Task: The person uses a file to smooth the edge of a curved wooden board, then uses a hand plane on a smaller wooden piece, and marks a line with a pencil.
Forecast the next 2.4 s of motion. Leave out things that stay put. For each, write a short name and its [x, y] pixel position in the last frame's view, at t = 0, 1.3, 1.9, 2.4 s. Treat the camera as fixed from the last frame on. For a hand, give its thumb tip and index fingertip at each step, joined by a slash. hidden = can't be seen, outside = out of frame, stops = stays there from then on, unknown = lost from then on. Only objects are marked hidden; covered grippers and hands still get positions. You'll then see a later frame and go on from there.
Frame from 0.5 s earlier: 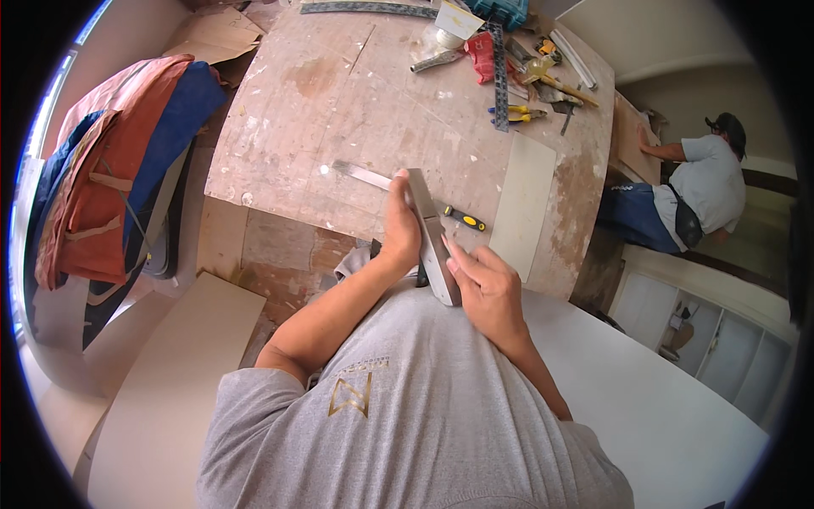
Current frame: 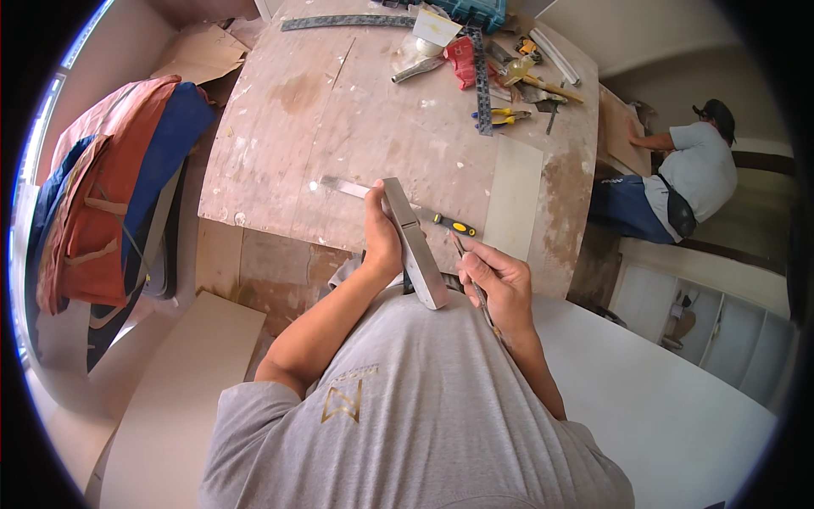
hand plane: [415, 243] [409, 189] [507, 172] [543, 154]
thin pencil-like tool: [477, 288] [515, 276] [564, 238] [574, 241]
left hand: [375, 178]/[409, 205] [400, 129]/[415, 148] [530, 149]/[512, 145] [561, 133]/[547, 122]
right hand: [469, 252]/[458, 238] [511, 251]/[507, 240] [565, 233]/[555, 216] [568, 233]/[560, 229]

